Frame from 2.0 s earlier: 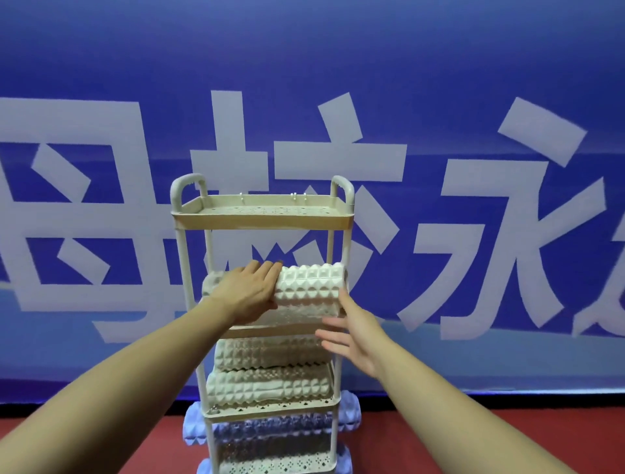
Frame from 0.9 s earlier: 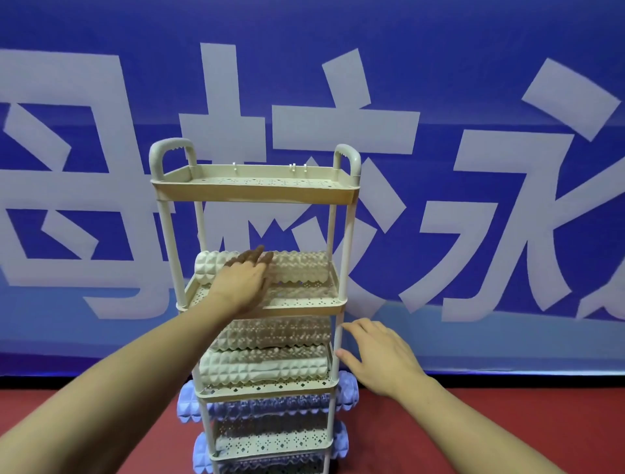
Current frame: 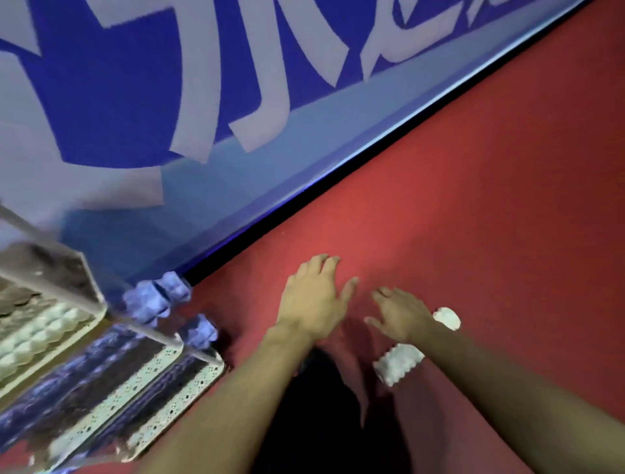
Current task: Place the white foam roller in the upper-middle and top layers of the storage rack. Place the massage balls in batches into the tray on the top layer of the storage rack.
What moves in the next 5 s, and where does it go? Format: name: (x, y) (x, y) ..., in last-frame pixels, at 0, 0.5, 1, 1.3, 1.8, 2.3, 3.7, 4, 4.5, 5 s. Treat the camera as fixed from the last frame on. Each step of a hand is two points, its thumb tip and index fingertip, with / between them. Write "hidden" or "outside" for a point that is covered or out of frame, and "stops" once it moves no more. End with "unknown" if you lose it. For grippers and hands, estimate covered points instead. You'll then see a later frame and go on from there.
white foam roller: (417, 347) (416, 342) (409, 338) (360, 314) (86, 298) outside outside stops
left hand: (356, 278)/(338, 257) (380, 308)/(368, 288) (349, 289)/(336, 277) (318, 278)/(303, 268) (109, 326)/(62, 270) outside outside outside outside outside
right hand: (364, 317)/(371, 294) (394, 386)/(383, 352) (377, 379)/(369, 340) (343, 304)/(357, 287) (137, 225)/(180, 224) outside outside outside/(44, 447) outside outside/(243, 458)

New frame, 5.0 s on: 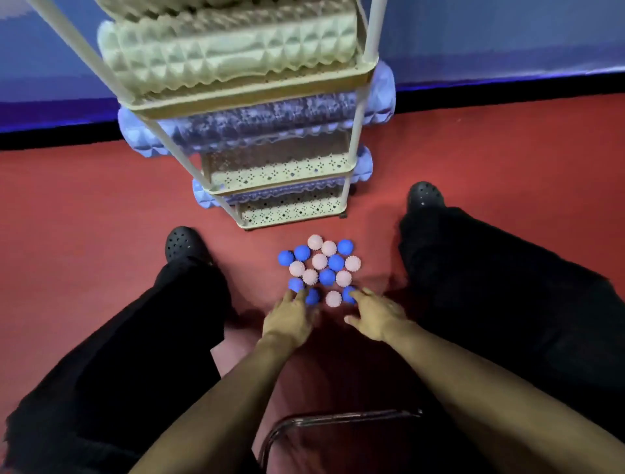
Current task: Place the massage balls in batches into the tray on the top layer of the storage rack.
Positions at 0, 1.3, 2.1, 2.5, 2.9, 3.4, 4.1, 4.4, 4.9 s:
blue spiky massage ball: (296, 284) (296, 284) (298, 289) (298, 271) (268, 229) hidden hidden hidden hidden
blue spiky massage ball: (311, 296) (305, 301) (295, 295) (289, 291) (280, 264) hidden hidden hidden hidden
pink spiky massage ball: (334, 298) (334, 298) (333, 298) (336, 268) (330, 214) hidden hidden hidden hidden
blue spiky massage ball: (349, 294) (357, 295) (347, 292) (341, 289) (326, 249) hidden hidden hidden hidden
left hand: (315, 309)/(306, 290) (307, 299)/(312, 296) (306, 291)/(290, 280) (302, 262)/(306, 278) (262, 215)/(296, 234) unknown
right hand: (346, 317)/(351, 290) (352, 298)/(353, 282) (328, 303)/(335, 291) (336, 270)/(334, 270) (333, 210)/(315, 219) unknown

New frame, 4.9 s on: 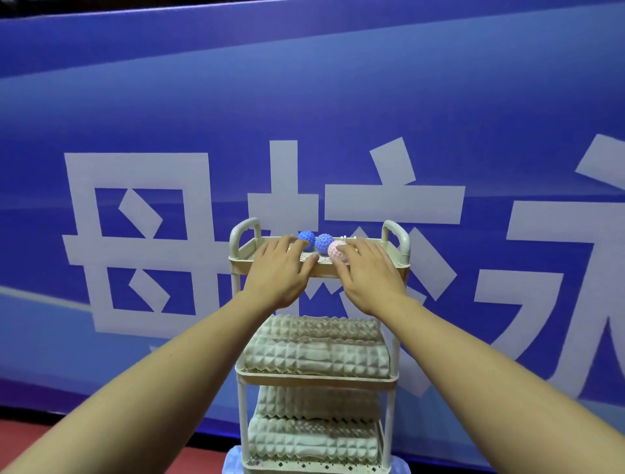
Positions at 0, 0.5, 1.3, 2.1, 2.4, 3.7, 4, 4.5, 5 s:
pink spiky massage ball: outside outside outside outside outside outside outside (309, 464) (297, 254)
blue spiky massage ball: outside outside outside outside outside outside outside (367, 470) (347, 257)
left hand: (314, 253)/(306, 242) (309, 339)/(302, 313) outside outside outside outside outside (302, 454)/outside (299, 247)/(306, 254)
right hand: (338, 257)/(339, 248) (339, 336)/(337, 312) outside outside outside outside outside (373, 463)/(356, 465) (345, 247)/(346, 248)

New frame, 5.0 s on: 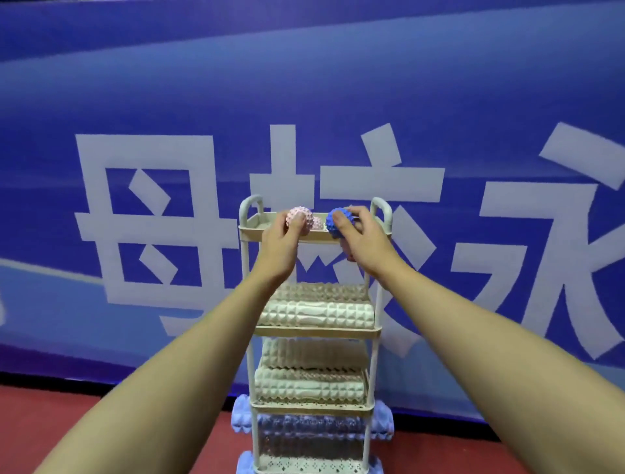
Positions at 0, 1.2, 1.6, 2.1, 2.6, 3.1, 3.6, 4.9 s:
left hand: (301, 213)/(306, 220) (305, 212)/(296, 212) (304, 204)/(297, 205) (305, 216)/(302, 209) (303, 259)/(299, 244) outside outside outside
right hand: (337, 213)/(339, 215) (325, 210)/(329, 207) (327, 207)/(333, 204) (326, 219)/(332, 209) (330, 260)/(331, 244) outside outside outside

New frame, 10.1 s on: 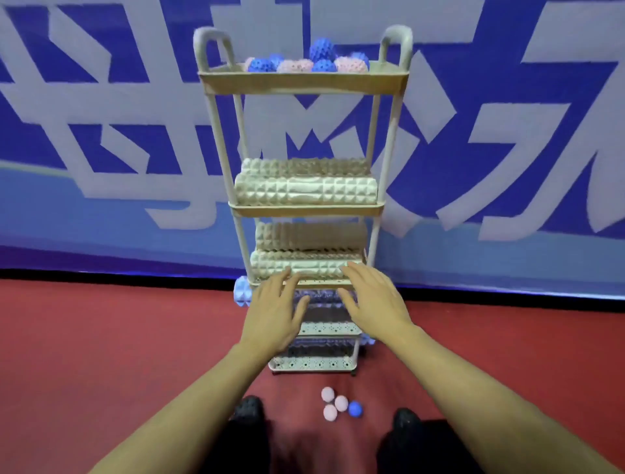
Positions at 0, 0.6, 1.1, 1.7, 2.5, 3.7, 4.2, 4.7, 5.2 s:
pink spiky massage ball: (328, 394) (328, 394) (328, 394) (328, 394) (332, 389) (294, 152) outside (256, 32) (271, 10)
pink spiky massage ball: (341, 403) (341, 403) (341, 403) (341, 403) (355, 400) (349, 148) (345, 11) (346, 48) (323, 16)
blue spiky massage ball: (355, 409) (355, 409) (352, 408) (355, 411) (358, 416) (353, 182) hidden hidden hidden
pink spiky massage ball: (330, 412) (330, 412) (331, 408) (316, 407) (326, 403) (290, 183) hidden hidden hidden
left hand: (307, 296)/(297, 276) (330, 398)/(324, 383) (336, 415)/(327, 409) (321, 414)/(321, 391) (338, 385)/(334, 393) (291, 137)/(313, 159) outside/(259, 9) (263, 24)/(259, 45) outside/(270, 18)
right hand: (339, 287)/(342, 266) (355, 408)/(360, 389) (347, 417)/(351, 399) (346, 408)/(349, 388) (353, 396)/(352, 401) (351, 133)/(335, 132) outside/(341, 10) (332, 38)/(347, 44) (311, 8)/(323, 15)

